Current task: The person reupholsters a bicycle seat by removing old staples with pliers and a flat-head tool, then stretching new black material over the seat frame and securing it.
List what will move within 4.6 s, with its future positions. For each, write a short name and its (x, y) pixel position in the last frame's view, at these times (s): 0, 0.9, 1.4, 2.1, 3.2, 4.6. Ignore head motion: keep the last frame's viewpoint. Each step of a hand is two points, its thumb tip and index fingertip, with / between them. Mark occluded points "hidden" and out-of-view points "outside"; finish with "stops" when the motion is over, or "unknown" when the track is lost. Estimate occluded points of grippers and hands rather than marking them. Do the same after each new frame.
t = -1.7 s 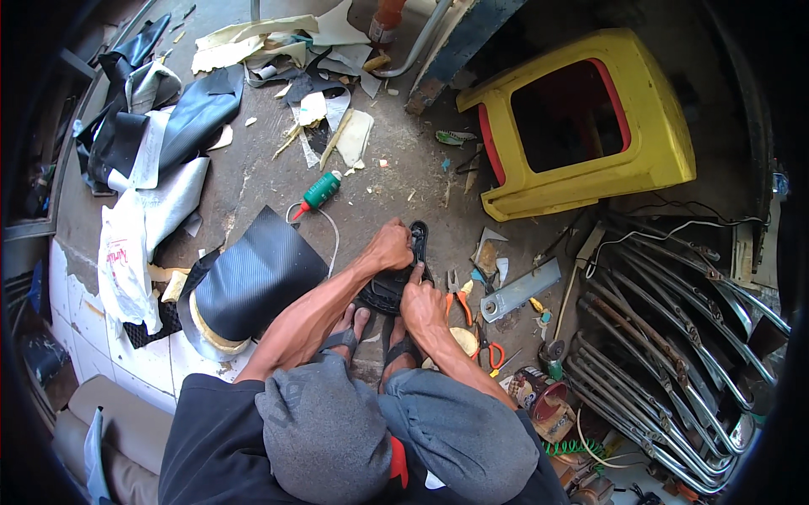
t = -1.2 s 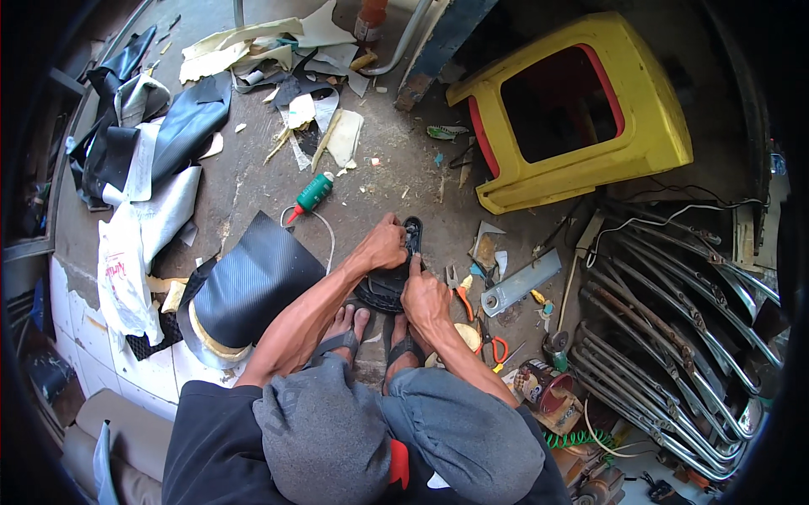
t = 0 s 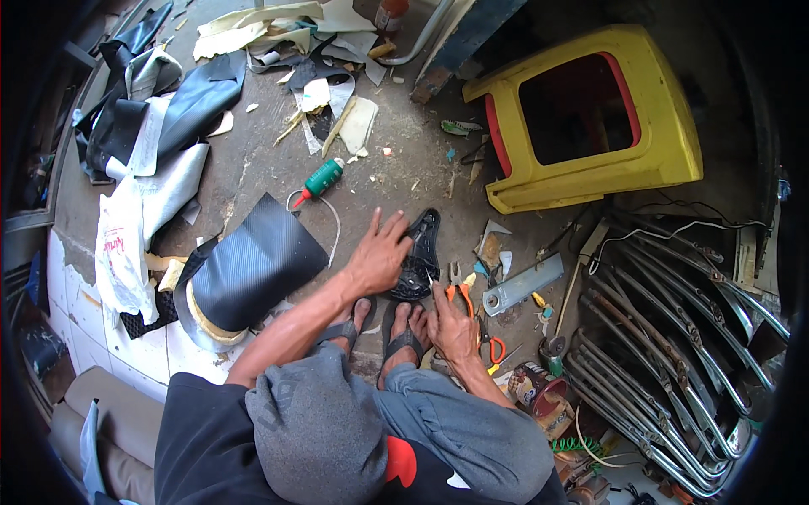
left hand: (395, 263)/(402, 247) (419, 272)/(417, 266) (416, 275)/(416, 269) (418, 271)/(416, 266) (399, 293)/(394, 281) (394, 271)/(404, 267)
right hand: (432, 312)/(438, 281) (431, 305)/(437, 281) (433, 308)/(436, 282) (427, 310)/(438, 290) (447, 311)/(443, 292) (436, 295)/(437, 291)

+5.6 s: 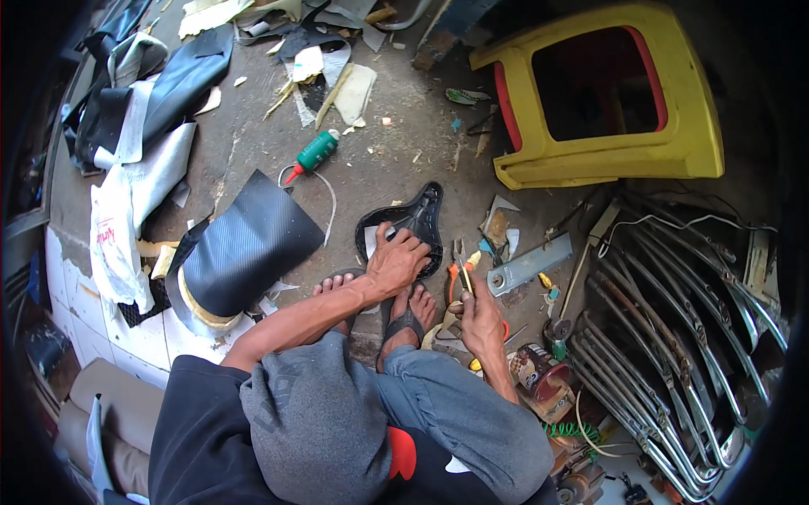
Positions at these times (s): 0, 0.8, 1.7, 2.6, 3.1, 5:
black bicycle seat: (406, 232) (405, 233) (405, 229) (403, 232) (409, 235) (373, 265)
yellow utility knife: (466, 280) (449, 273) hidden (493, 272) (473, 265) (493, 303)
black vinyl trim strip: (418, 260) (420, 256) (420, 254) (312, 180) (241, 135) (241, 135)
left hand: (426, 262)/(424, 253) (426, 260)/(423, 255) (423, 258)/(420, 256) (303, 155)/(301, 149) (382, 226)/(396, 219) (344, 184)/(360, 186)
right hand: (469, 293)/(470, 272) (447, 282)/(452, 272) (428, 291)/(440, 258) (481, 278)/(494, 259) (462, 267)/(478, 249) (461, 265)/(450, 262)

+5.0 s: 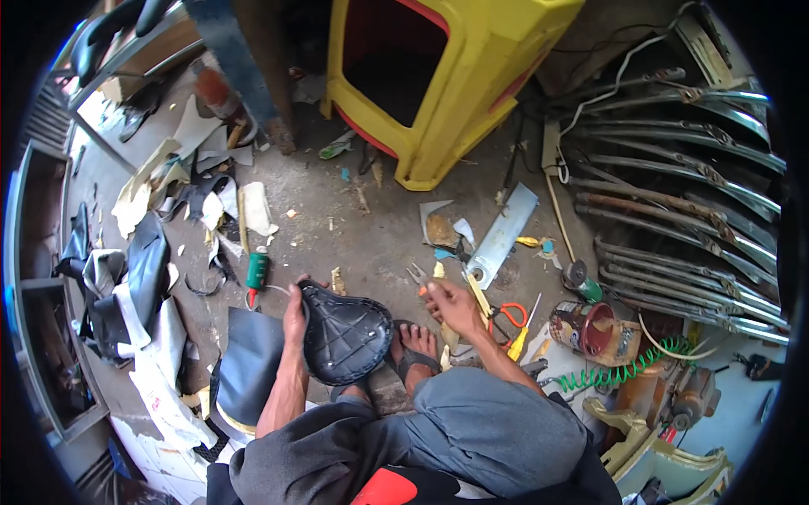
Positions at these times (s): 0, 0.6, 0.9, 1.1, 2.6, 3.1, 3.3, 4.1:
black bicycle seat: (343, 333) (335, 349) (328, 349) (332, 345) (314, 335) (316, 332) (311, 329) (307, 317)
metal seat spring frame: (368, 159) (368, 159) (368, 156) (372, 152) (368, 205) (370, 217) (318, 282) (299, 305)
left hand: (288, 284)/(307, 275) (270, 298)/(295, 294) (264, 301)/(288, 297) (269, 294)/(292, 290) (247, 287)/(279, 279) (245, 288)/(279, 274) (240, 290)/(271, 272) (234, 295)/(260, 274)
right hand: (427, 285)/(423, 286) (385, 182)/(378, 161) (376, 174)/(373, 158) (370, 173)/(368, 161) (387, 212)/(388, 191) (386, 228)/(388, 189) (353, 309)/(341, 270) (321, 344)/(312, 320)

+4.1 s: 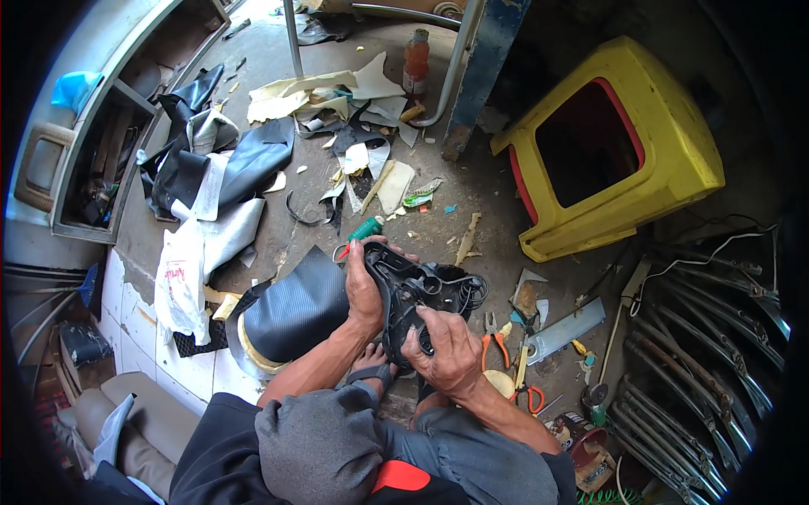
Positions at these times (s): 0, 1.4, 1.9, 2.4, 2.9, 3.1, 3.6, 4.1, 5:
black bicycle seat: (417, 300) (412, 299) (421, 304) (423, 315) (414, 315) (419, 315) (428, 314) (428, 321) (411, 307)
metal seat spring frame: (432, 288) (421, 286) (426, 299) (452, 314) (464, 307) (461, 310) (437, 303) (437, 315) (408, 302)
left hand: (352, 241)/(383, 241) (347, 239)/(379, 240) (357, 244)/(391, 248) (368, 248)/(397, 253) (367, 250)/(393, 255) (368, 250)/(397, 255) (357, 247)/(397, 256) (363, 252)/(397, 263) (345, 237)/(360, 242)
right hand: (413, 329)/(425, 305) (397, 335)/(404, 313) (395, 342)/(403, 324) (434, 340)/(443, 319) (448, 345)/(458, 320) (435, 344)/(447, 322) (414, 344)/(423, 327) (408, 355)/(417, 340) (485, 311)/(509, 286)

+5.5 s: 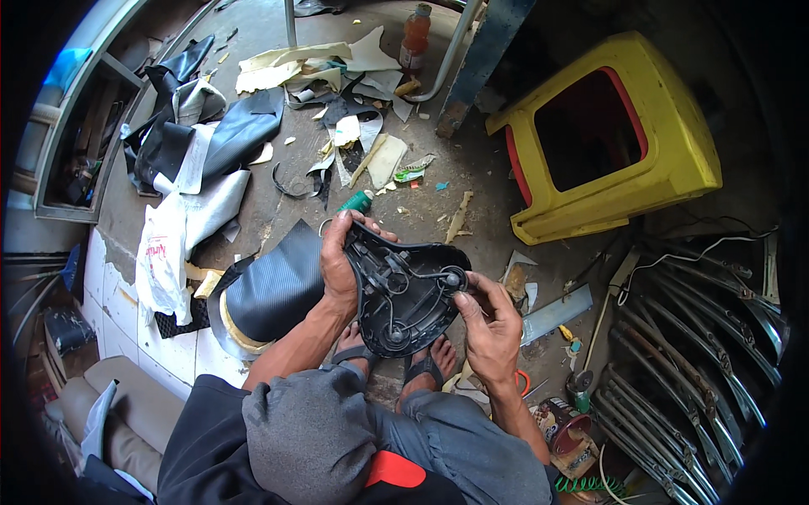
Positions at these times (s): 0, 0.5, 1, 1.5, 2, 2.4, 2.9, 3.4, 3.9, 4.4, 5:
black bicycle seat: (404, 288) (412, 278) (452, 298) (454, 294) (455, 282) (451, 286) (449, 291) (441, 301) (439, 263) (429, 258) (380, 271)
metal seat spring frame: (404, 282) (411, 274) (442, 301) (444, 290) (447, 279) (447, 281) (449, 289) (444, 296) (430, 274) (418, 266) (378, 272)
left hand: (343, 213)/(359, 219) (337, 212)/(353, 215) (426, 278)/(424, 257) (453, 294)/(458, 260) (420, 259)/(447, 257) (427, 259)/(445, 256) (430, 264)/(441, 259) (431, 270)/(429, 261) (401, 220)/(431, 230) (381, 218)/(417, 225) (348, 235)/(376, 243)
right hand: (458, 297)/(467, 275) (491, 277)/(501, 255) (496, 274)/(499, 254) (538, 246)/(579, 207) (447, 289)/(470, 260) (434, 293)/(469, 252) (438, 302)/(466, 257) (432, 307)/(454, 265) (484, 291)/(516, 254) (493, 271)/(500, 247) (485, 301)/(487, 296)

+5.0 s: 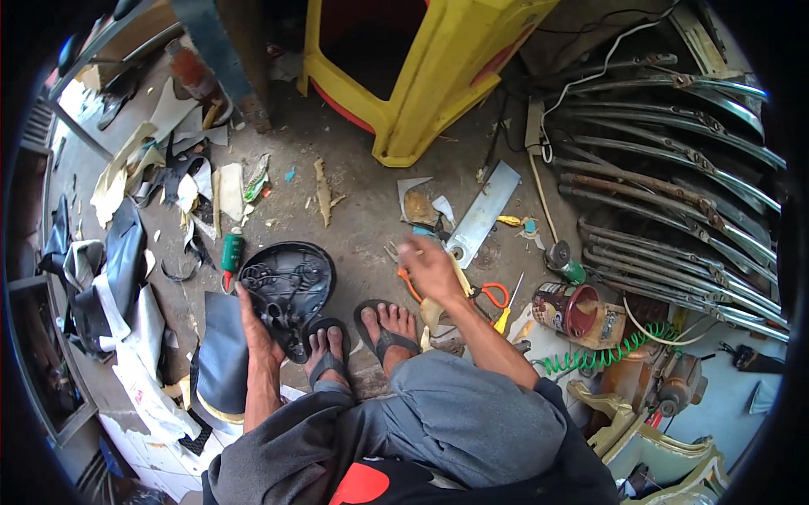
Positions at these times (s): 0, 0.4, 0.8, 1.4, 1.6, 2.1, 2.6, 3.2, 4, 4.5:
black bicycle seat: (287, 290) (299, 287) (309, 280) (325, 282) (330, 280) (305, 254) (313, 247) stops
metal seat spring frame: (286, 293) (296, 292) (307, 286) (323, 286) (327, 282) (305, 252) (309, 239) (304, 246) stops
small metal nut: hidden hidden (465, 234) (369, 263) (381, 254) (395, 264) (372, 272) (372, 269) (371, 265) (360, 261)
T-handle socket wrench: (494, 139) (494, 139) (494, 139) (494, 139) (494, 139) (494, 139) (494, 139) (505, 121) (564, 187) (526, 212)
left hand: (237, 284)/(269, 269) (250, 275)/(282, 267) (255, 269)/(286, 264) (276, 260)/(305, 262) (281, 256)/(308, 261) (271, 254)/(298, 243) (326, 260)/(334, 255) (327, 256)/(328, 254) (368, 267)/(368, 255) (355, 264)/(352, 251)
right hand: (403, 249)/(407, 239) (492, 240)/(497, 231) (468, 234)/(469, 228) (376, 267)/(374, 254) (386, 260)/(385, 246) (398, 270)/(401, 260) (378, 277)/(381, 261) (488, 155)/(495, 150) (501, 236)/(500, 221) (457, 233)/(463, 217)

